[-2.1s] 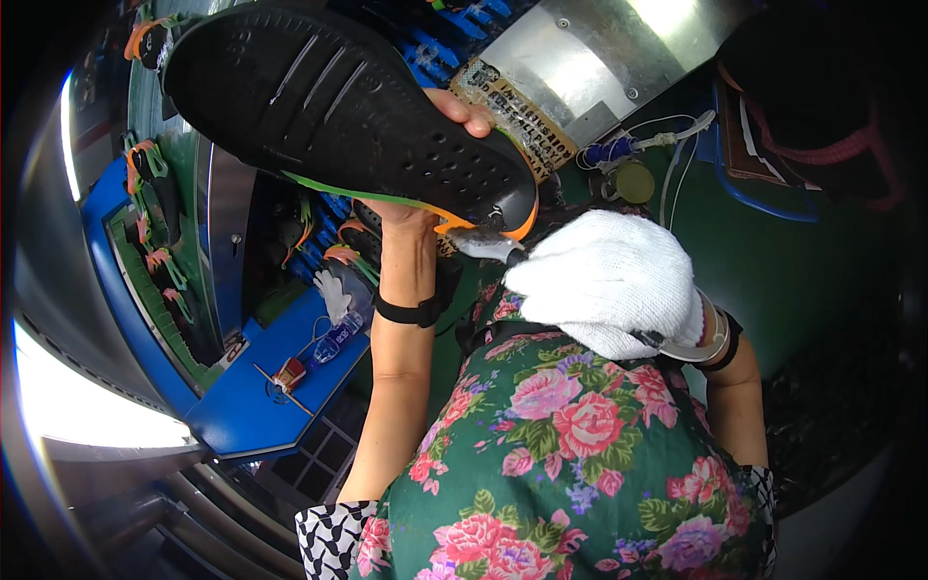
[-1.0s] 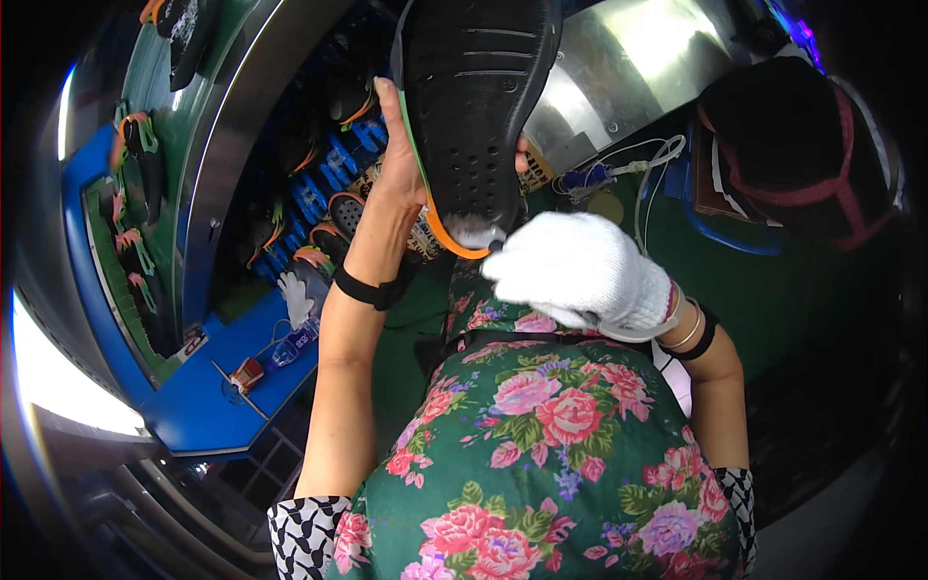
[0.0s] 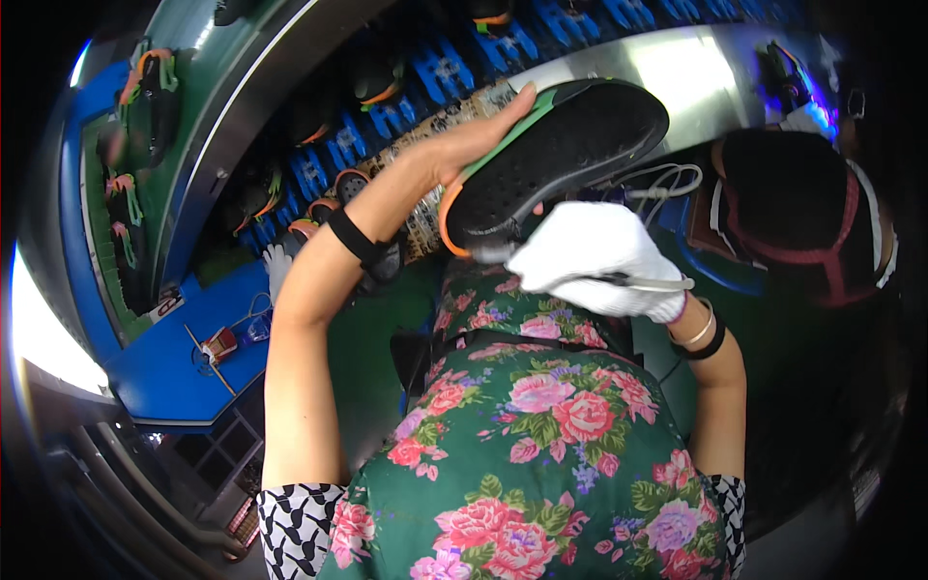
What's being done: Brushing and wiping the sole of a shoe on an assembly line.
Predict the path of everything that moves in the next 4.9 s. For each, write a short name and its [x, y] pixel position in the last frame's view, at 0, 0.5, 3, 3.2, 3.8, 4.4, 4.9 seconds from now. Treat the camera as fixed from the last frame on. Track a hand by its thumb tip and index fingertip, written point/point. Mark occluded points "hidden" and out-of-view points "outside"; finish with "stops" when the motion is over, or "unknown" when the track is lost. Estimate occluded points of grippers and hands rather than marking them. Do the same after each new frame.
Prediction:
black shoe sole with orange and green trim: [551, 157] [548, 140] [481, 69] [466, 75] [472, 77] [535, 93] [591, 122]
glue brush with feed tube: [518, 255] [591, 153] [529, 192] [553, 179] [549, 200] [521, 251] [532, 263]
left hand: [532, 88]/[559, 146] [521, 126]/[559, 126] [416, 81]/[542, 59] [413, 77]/[526, 51] [398, 72]/[542, 53] [433, 51]/[572, 70] [514, 81]/[571, 98]
right hand: [549, 291]/[540, 286] [609, 180]/[606, 162] [538, 252]/[527, 235] [558, 245]/[552, 227] [562, 258]/[559, 244] [551, 305]/[533, 291] [561, 315]/[542, 306]

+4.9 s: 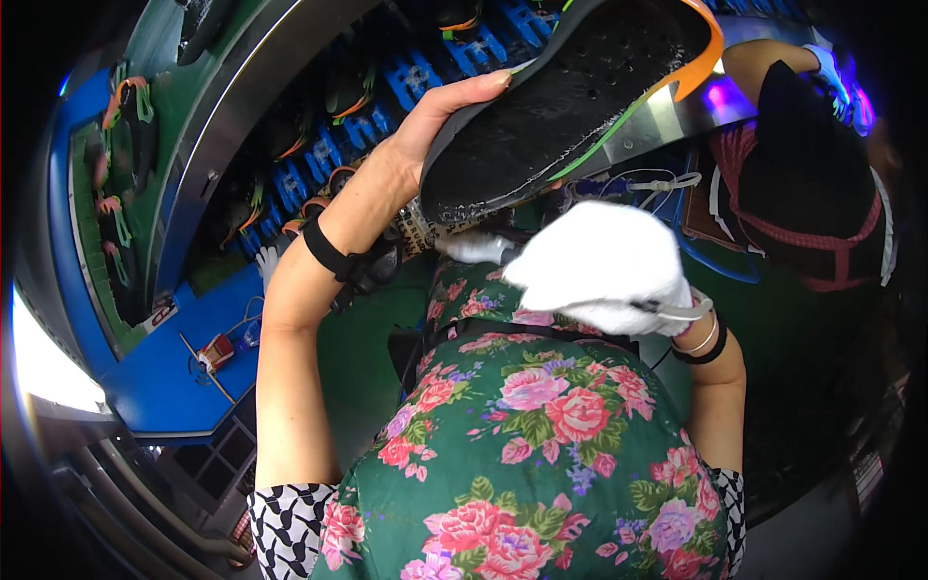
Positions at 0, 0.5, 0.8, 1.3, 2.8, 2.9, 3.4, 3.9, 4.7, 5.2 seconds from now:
black shoe sole with orange and green trim: [566, 109] [572, 134] [560, 110] [526, 80] [346, 18] outside outside hidden hidden hidden
glue brush with feed tube: [513, 254] [522, 222] [504, 225] [526, 221] [638, 197] [635, 193] [600, 175] [610, 153] [642, 154] [658, 165]
left hand: [487, 72]/[546, 86] [517, 90]/[553, 118] [493, 77]/[539, 96] [459, 57]/[551, 82] [253, 64]/outside [219, 41]/outside outside unknown
right hand: [546, 305]/[525, 297] [547, 280]/[525, 268] [536, 271]/[518, 269] [550, 237]/[546, 223] [657, 213]/[670, 198] [657, 206]/[663, 193] [616, 186]/[618, 172] [626, 168]/[628, 153] [652, 168]/[652, 154] [672, 181]/[671, 167]

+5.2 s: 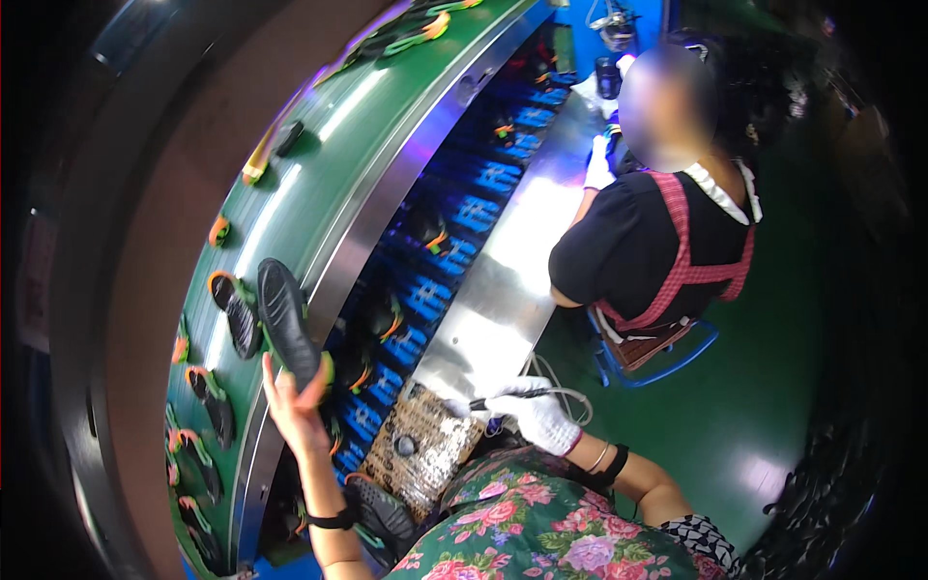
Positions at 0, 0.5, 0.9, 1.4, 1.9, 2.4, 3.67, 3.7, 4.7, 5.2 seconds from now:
black shoe sole with orange and green trim: [291, 328] [362, 383] [369, 442] [383, 428] [378, 421] [371, 415] [342, 407] [343, 407] [348, 398] [346, 390]
glue brush with feed tube: [478, 405] [462, 398] [378, 421] [360, 424] [353, 423] [367, 428] [401, 440] [402, 441] [422, 438] [424, 440]
left hand: [282, 377]/[266, 355] [389, 398]/[384, 370] [345, 433]/[381, 405] [363, 447]/[412, 409] [368, 445]/[397, 408] [366, 440]/[397, 411] [326, 429]/[378, 400] [326, 429]/[379, 400] [313, 430]/[365, 382] [314, 425]/[365, 379]
right hand: [493, 405]/[488, 398] [480, 408]/[475, 400] [402, 429]/[394, 422] [382, 455]/[359, 443] [386, 445]/[369, 425] [391, 459]/[369, 449] [425, 462]/[415, 455] [427, 462]/[417, 456] [443, 449]/[434, 441] [446, 455]/[435, 447]

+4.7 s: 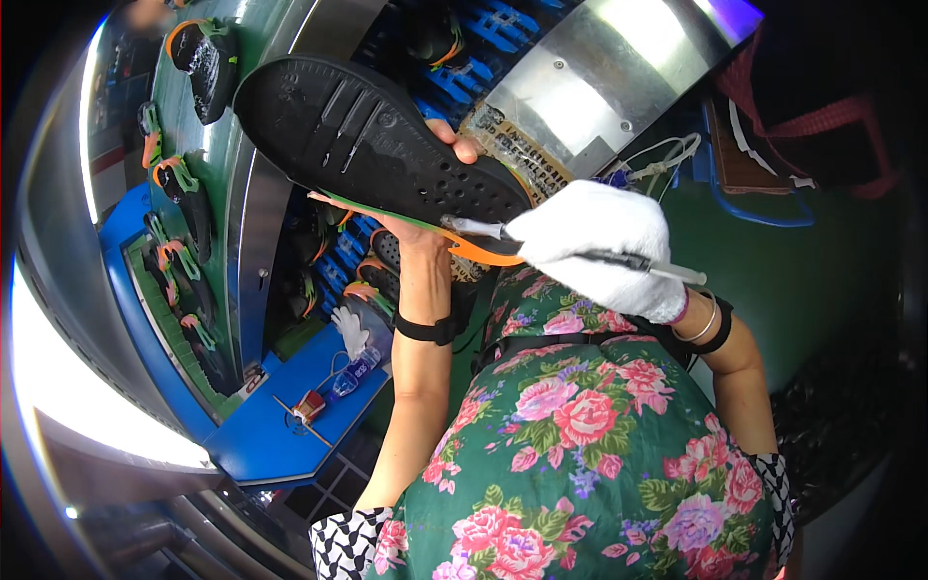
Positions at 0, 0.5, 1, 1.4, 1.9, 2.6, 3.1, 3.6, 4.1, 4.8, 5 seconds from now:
black shoe sole with orange and green trim: [384, 157] [380, 144] [382, 138] [390, 125] [405, 115] [411, 119] [430, 112] [436, 100] [452, 101] [435, 108] [446, 114]
glue brush with feed tube: [510, 232] [512, 236] [525, 235] [529, 237] [512, 241] [557, 224] [566, 223] [582, 224] [575, 228] [553, 211] [537, 247]
left hand: [315, 208]/[413, 119] [316, 201]/[414, 113] [304, 203]/[431, 114] [318, 186]/[449, 107] [310, 188]/[447, 76] [328, 177]/[459, 92] [354, 166]/[500, 93] [359, 150]/[500, 88] [339, 157]/[501, 63] [319, 153]/[461, 72] [321, 132]/[474, 62]
right hand: [542, 257]/[534, 243] [544, 268]/[533, 255] [555, 258]/[546, 247] [558, 271]/[550, 262] [555, 286]/[546, 278] [589, 261]/[578, 250] [598, 260]/[594, 252] [611, 251]/[608, 240] [611, 273]/[601, 263] [579, 255]/[567, 249] [584, 279]/[575, 273]

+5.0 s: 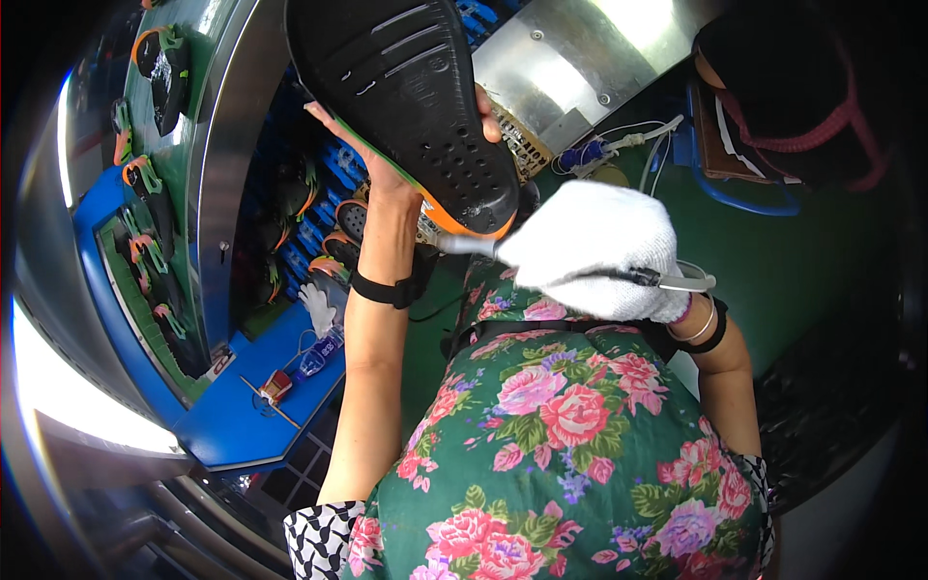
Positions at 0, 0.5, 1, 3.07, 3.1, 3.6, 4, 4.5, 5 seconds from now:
black shoe sole with orange and green trim: [418, 109] [482, 105] [525, 107] [462, 92] [461, 95] [426, 81] [401, 79] [385, 79] [391, 77]
glue brush with feed tube: [500, 249] [497, 241] [510, 208] [444, 51] [446, 55] [405, 121] [442, 86] [446, 170] [474, 152]
left hand: [291, 123]/[451, 57] [352, 65]/[516, 53] [445, 46]/[518, 69] [419, 130]/[489, 92] [418, 129]/[488, 92] [377, 116]/[480, 72] [358, 97]/[455, 38] [345, 104]/[451, 42] [337, 102]/[443, 35]
right hand: [546, 282]/[537, 278] [536, 296]/[513, 278] [539, 257]/[518, 252] [468, 156]/[435, 130] [473, 158]/[442, 132] [481, 151]/[442, 112] [492, 132]/[469, 110] [489, 213]/[471, 203] [513, 192]/[498, 179]

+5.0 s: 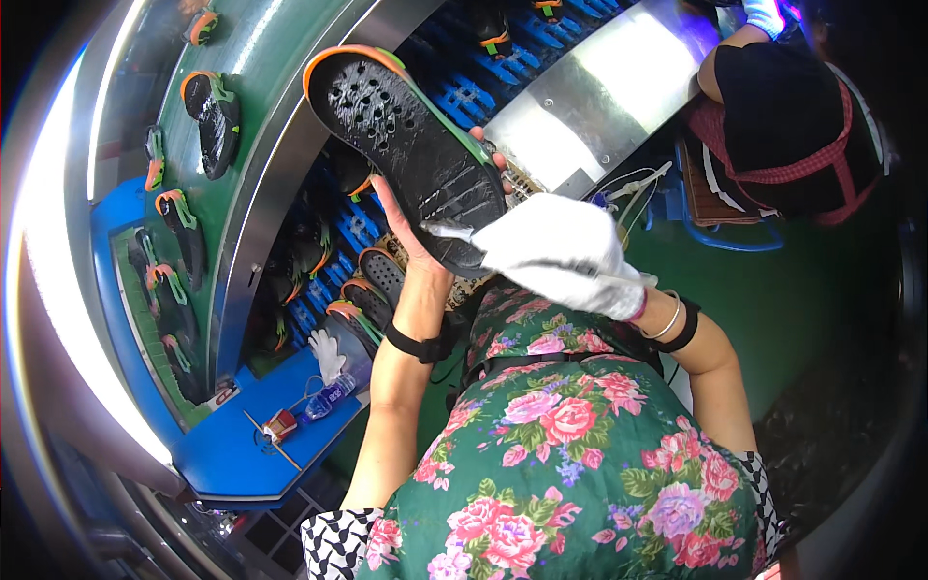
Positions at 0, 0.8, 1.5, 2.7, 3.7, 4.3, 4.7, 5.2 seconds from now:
black shoe sole with orange and green trim: [409, 159] [453, 152] [490, 183] [469, 146] hidden hidden hidden hidden
glue brush with feed tube: [477, 236] [464, 261] [466, 269] [480, 207] [563, 188] [646, 115] [626, 126] [644, 106]
left hand: [362, 178]/[455, 123] [382, 152]/[477, 134] [408, 163]/[461, 166] [398, 142]/[468, 126] [215, 67]/[270, 15] unknown
right hand: [508, 270]/[496, 261] [497, 301]/[473, 295] [506, 318]/[475, 310] [513, 232]/[499, 223] [583, 197]/[580, 185] [662, 132]/[662, 122] [650, 149]/[645, 135] [661, 121]/[658, 112]

